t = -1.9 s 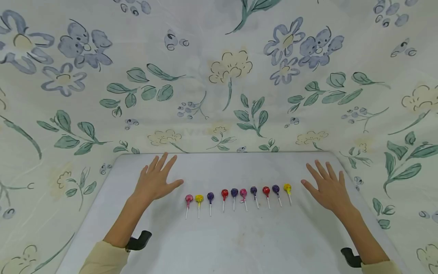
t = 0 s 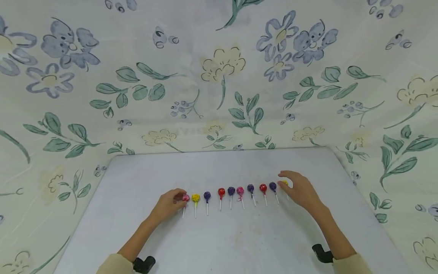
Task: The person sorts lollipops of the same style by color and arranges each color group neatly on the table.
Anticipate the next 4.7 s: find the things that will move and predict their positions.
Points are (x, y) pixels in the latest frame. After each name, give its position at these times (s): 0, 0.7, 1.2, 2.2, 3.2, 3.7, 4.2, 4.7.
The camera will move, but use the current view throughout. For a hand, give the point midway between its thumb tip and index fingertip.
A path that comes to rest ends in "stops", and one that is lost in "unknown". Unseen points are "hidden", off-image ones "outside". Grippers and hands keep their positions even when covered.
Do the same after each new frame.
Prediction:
pink lollipop: (185, 199) (185, 199) (185, 199) (182, 197) (173, 192) stops
pink lollipop: (240, 191) (240, 191) (240, 191) (239, 191) (240, 191) (226, 182) (203, 180) (188, 185)
left hand: (176, 197) (175, 197) (175, 197) (172, 195) (163, 190) stops
right hand: (267, 179) (242, 184) (228, 187) (226, 190) (227, 188) (214, 181) (193, 179) (177, 183)

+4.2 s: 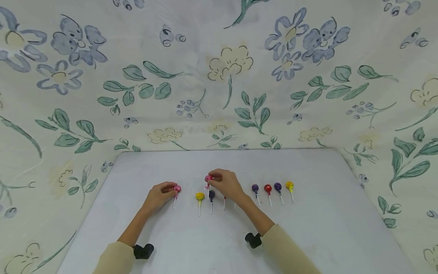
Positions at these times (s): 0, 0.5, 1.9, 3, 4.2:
pink lollipop: (208, 180) (193, 184) (183, 189) stops
right hand: (198, 178) (182, 182) (173, 187) (173, 186) (177, 183)

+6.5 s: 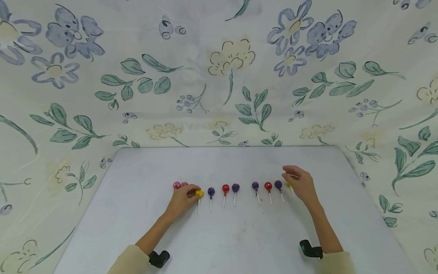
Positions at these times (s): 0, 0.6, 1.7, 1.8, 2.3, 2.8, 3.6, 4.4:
yellow lollipop: (200, 194) (200, 195) (190, 199) (187, 201) (172, 209) stops
yellow lollipop: (289, 186) (290, 182) (290, 183) (290, 182) (290, 183) (291, 182) (271, 176) (224, 186)
left hand: (190, 193) (190, 194) (180, 198) (177, 199) (163, 207) stops
right hand: (271, 171) (277, 177) (276, 180) (277, 180) (277, 180) (278, 180) (259, 173) (213, 183)

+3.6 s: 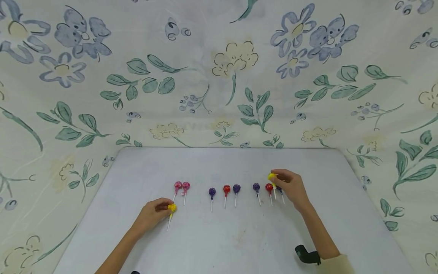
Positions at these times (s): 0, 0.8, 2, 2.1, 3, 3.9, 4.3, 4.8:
yellow lollipop: (272, 177) (225, 185) (185, 206) stops
right hand: (260, 174) (215, 183) (173, 203) (174, 203) (170, 203) (171, 203) (172, 203) (174, 198)

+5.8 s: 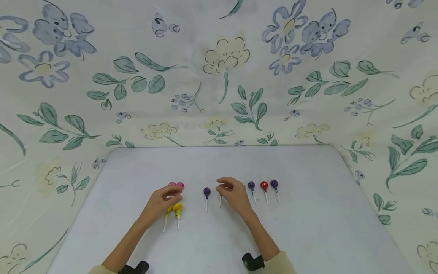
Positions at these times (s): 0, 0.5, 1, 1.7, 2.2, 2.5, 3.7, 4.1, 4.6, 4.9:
purple lollipop: (207, 192) (207, 192) (207, 192) (207, 192) (206, 193) (202, 197) (162, 236) stops
purple lollipop: (231, 188) (231, 188) (231, 188) (232, 188) (232, 188) (231, 188) (231, 188) (231, 189) (204, 210) (189, 225)
left hand: (173, 192) (191, 188) (196, 189) (197, 190) (196, 192) (191, 197) (153, 233) stops
right hand: (206, 184) (219, 183) (219, 186) (219, 186) (219, 186) (219, 186) (219, 186) (218, 187) (193, 209) (178, 225)

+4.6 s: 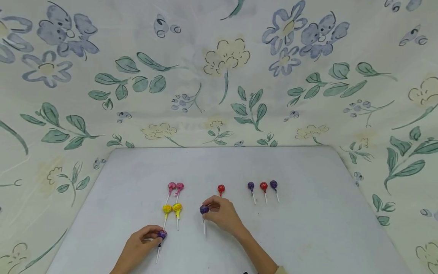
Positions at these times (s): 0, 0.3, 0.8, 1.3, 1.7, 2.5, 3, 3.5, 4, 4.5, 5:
purple lollipop: (204, 210) (188, 225) (179, 232) (178, 233) stops
left hand: (153, 232) (154, 232) (154, 231) (154, 232) (154, 231) (154, 231) (154, 230) (151, 228) (156, 214) (179, 198) (200, 190)
right hand: (192, 208) (177, 224) (167, 231) (166, 231) (164, 231) (163, 231) (164, 230) (176, 218) (199, 203) (228, 187) (250, 181)

